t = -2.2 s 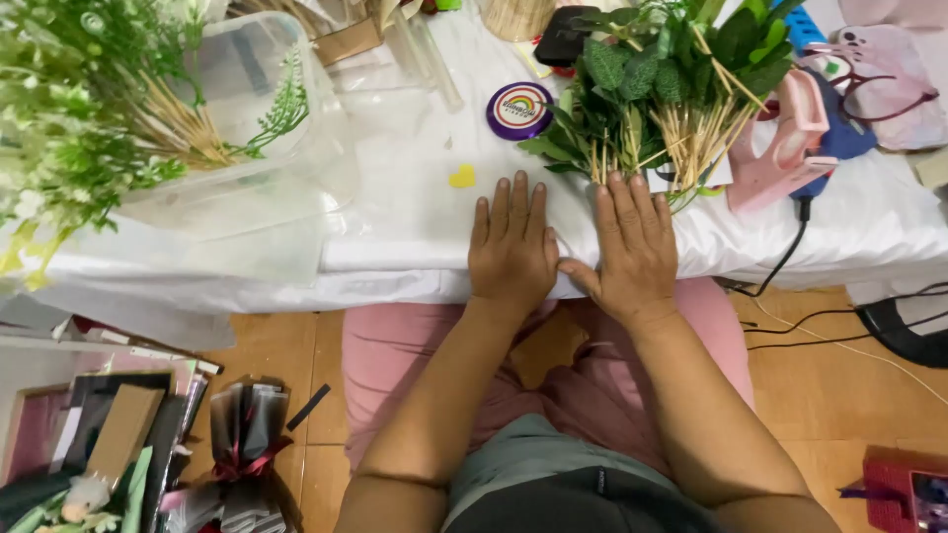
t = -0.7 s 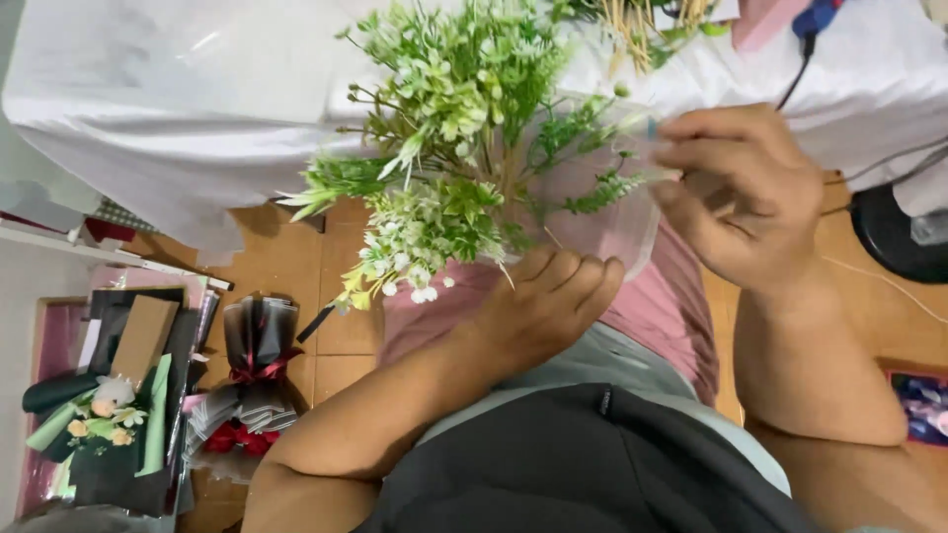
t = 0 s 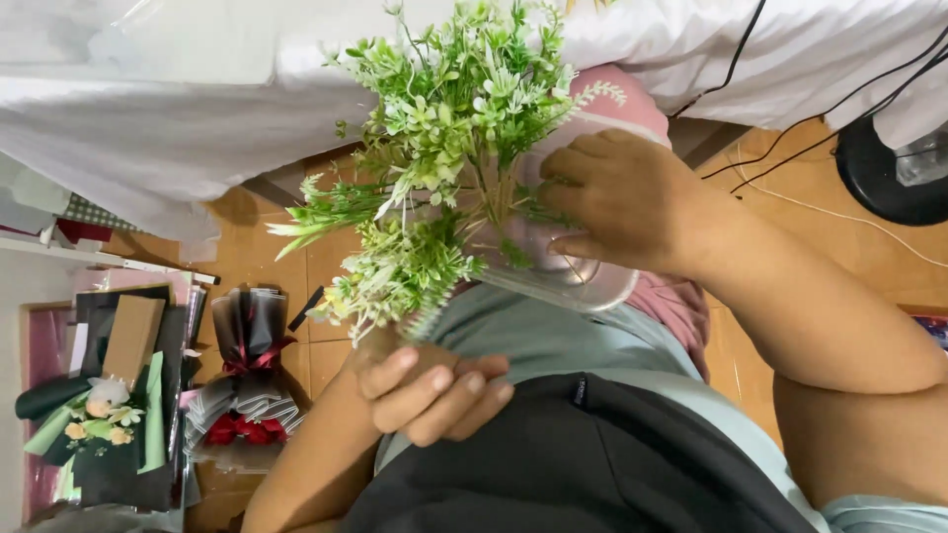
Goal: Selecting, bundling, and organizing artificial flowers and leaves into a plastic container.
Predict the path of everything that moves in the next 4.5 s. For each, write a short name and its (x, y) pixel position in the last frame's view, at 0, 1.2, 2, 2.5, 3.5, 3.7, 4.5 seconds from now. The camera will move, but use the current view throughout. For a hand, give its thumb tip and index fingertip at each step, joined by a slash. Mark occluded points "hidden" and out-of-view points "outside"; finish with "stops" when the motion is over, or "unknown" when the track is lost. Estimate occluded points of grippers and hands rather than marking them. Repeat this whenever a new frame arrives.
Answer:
clear plastic container: (563, 222) (542, 209) stops
bunch of white and green artificial flowers: (444, 155) (420, 101) (410, 131) stops
left hand: (504, 368)/(506, 388) (409, 166)/(254, 184) (396, 215)/(426, 202) (511, 253)/(472, 196) (497, 115)/(487, 121) (456, 122)/(502, 117) (466, 124)/(489, 114)
right hand: (556, 254)/(552, 203) (473, 156)/(466, 156) (504, 123)/(530, 158) (504, 119)/(519, 142) (516, 148)/(490, 107) (531, 109)/(549, 110) (551, 213)/(575, 209)

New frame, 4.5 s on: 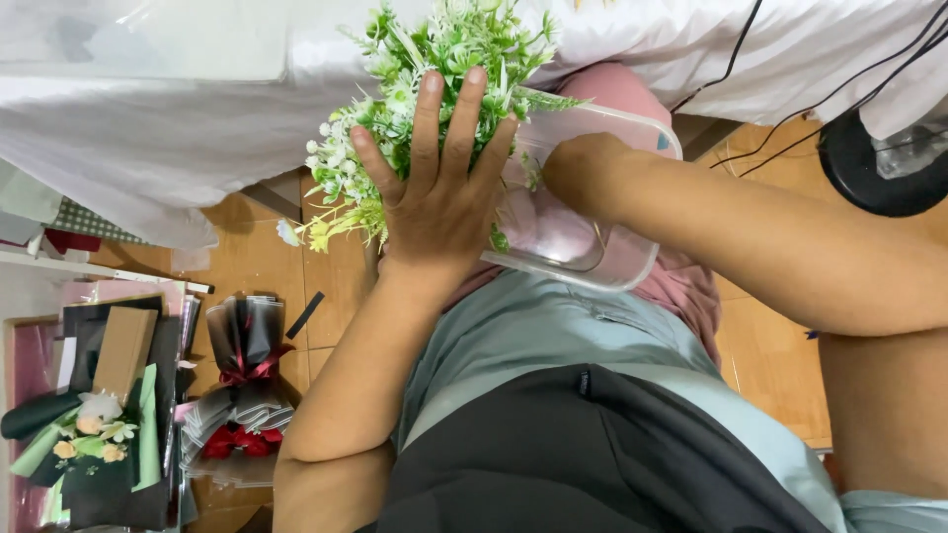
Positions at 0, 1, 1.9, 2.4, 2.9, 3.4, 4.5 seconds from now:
left hand: (487, 119)/(518, 106) (539, 172)/(492, 149) (484, 150)/(484, 158) (487, 147)/(489, 149) (490, 151)/(492, 151) (489, 152)/(491, 149) (525, 111)/(532, 122)
right hand: (563, 209)/(586, 204) (524, 164)/(531, 165) unknown

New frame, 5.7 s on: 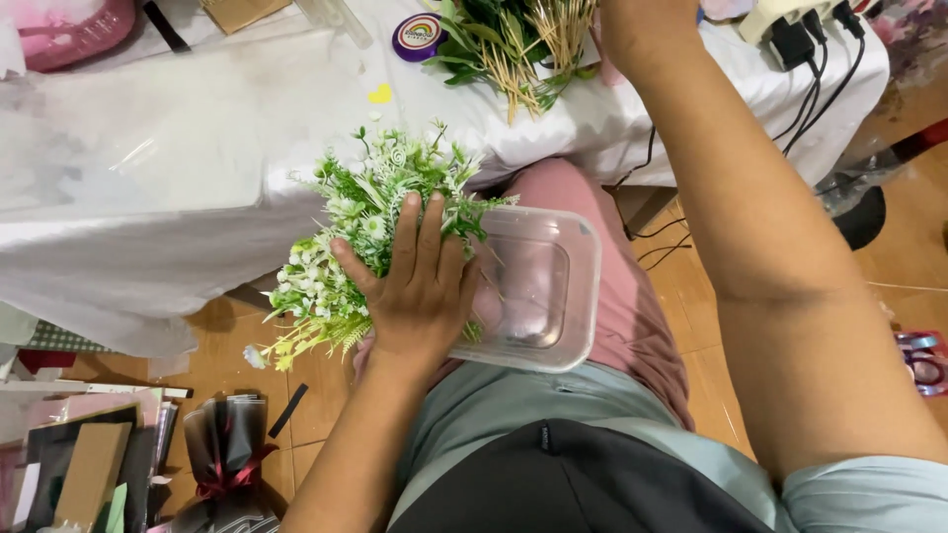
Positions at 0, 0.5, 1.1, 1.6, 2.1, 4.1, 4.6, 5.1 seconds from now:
bunch of green leaves on wooden picks: (515, 41) (515, 41) (515, 41) (515, 41) (515, 41) hidden hidden (477, 87)
left hand: (472, 242)/(453, 257) (466, 244)/(457, 260) (470, 246)/(455, 257) (495, 266)/(456, 236) (490, 254)/(472, 214) (481, 250)/(472, 243) (478, 250)/(471, 247) (473, 243)/(468, 246)

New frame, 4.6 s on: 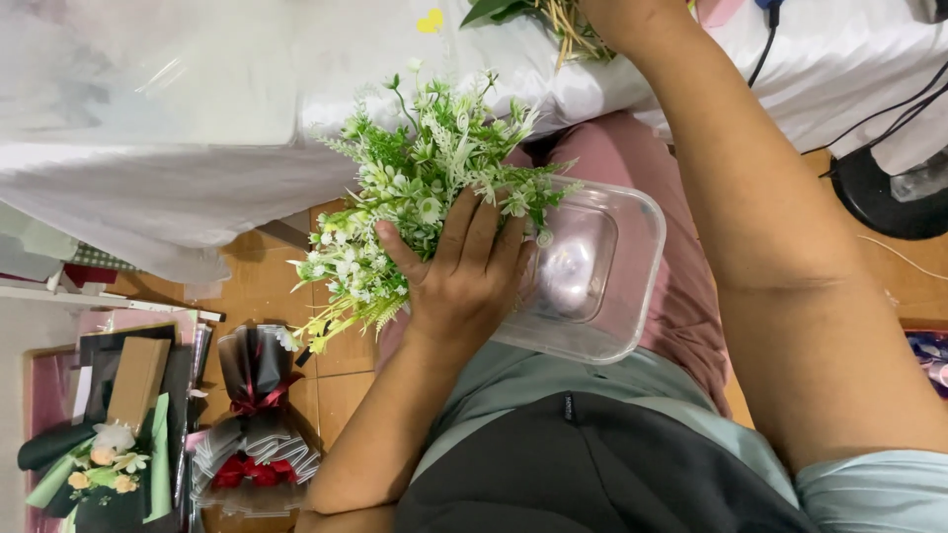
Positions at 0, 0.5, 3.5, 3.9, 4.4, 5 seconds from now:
green sprig with white spiky tips: hidden hidden (598, 27) (588, 35) (611, 16) (624, 106)

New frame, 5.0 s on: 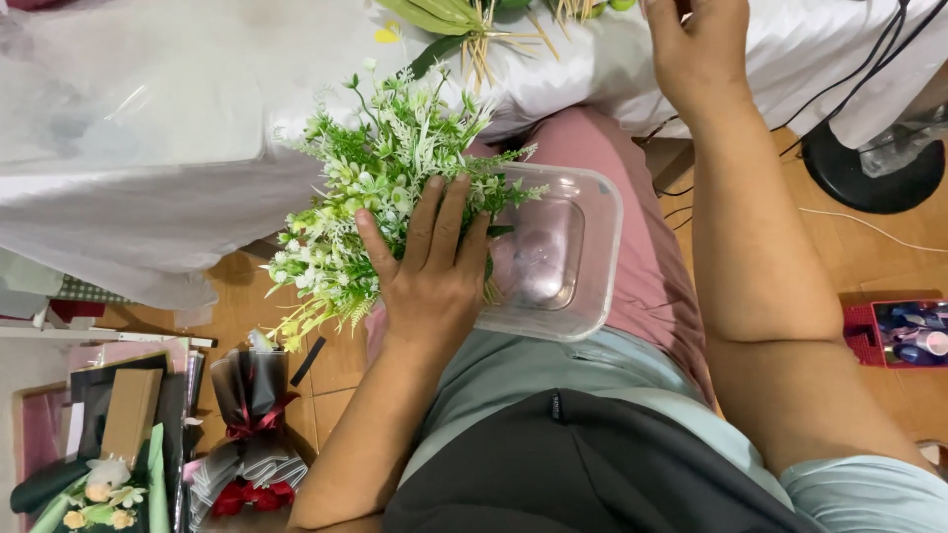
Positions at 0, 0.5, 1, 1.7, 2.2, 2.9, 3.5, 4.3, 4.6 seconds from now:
green sprig with white spiky tips: (568, 90) (584, 181) (652, 144) (584, 195) (515, 213) (508, 214) (505, 214) (507, 215) (504, 233)
left hand: (478, 222)/(484, 221) (451, 226)/(497, 198) (502, 228)/(465, 252) (475, 231)/(495, 245) (479, 244)/(490, 260) (526, 309)/(528, 304) (583, 287)/(530, 287) (464, 281)/(487, 268) (452, 261)/(460, 243)
right hand: outside/(667, 13) (533, 205)/(528, 183) (570, 147)/(578, 131) (534, 203)/(534, 176) (522, 223)/(502, 206) (507, 214)/(483, 199) (514, 225)/(474, 190) (499, 229)/(470, 189) (523, 238)/(492, 225)

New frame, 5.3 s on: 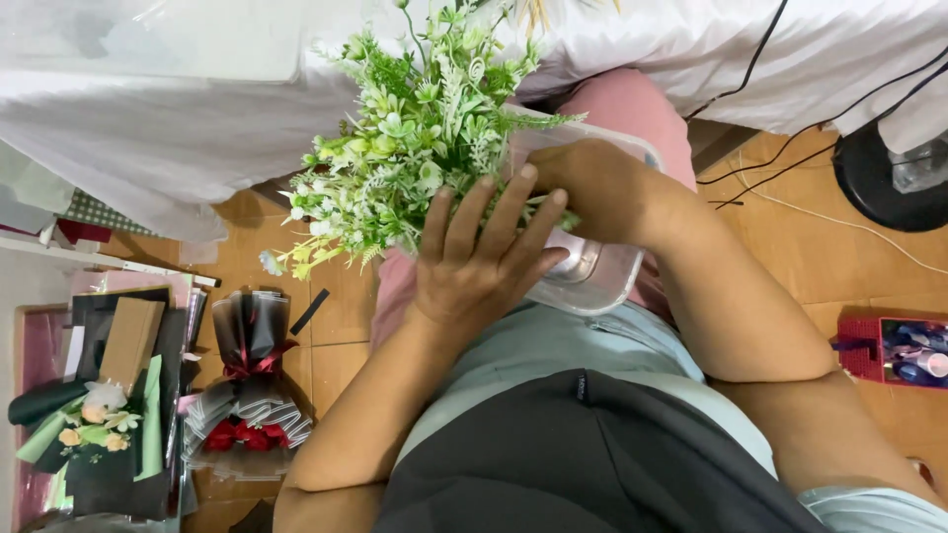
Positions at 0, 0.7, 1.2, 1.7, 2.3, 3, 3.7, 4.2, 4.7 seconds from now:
clear plastic container: (554, 215) (556, 203) (563, 183) stops
bunch of white and green artificial flowers: (412, 141) (421, 133) (428, 151) (421, 160) stops
left hand: (563, 255)/(565, 192) (492, 210)/(509, 195) (504, 205)/(524, 208) (517, 214)/(532, 206) (522, 209)/(536, 201) (520, 209)/(534, 204) (529, 202)/(540, 200) (538, 203)/(543, 199) (540, 215)/(548, 201)
right hand: (558, 206)/(511, 191) (608, 158)/(608, 108) (620, 112)/(590, 93) outside outside outside outside outside outside

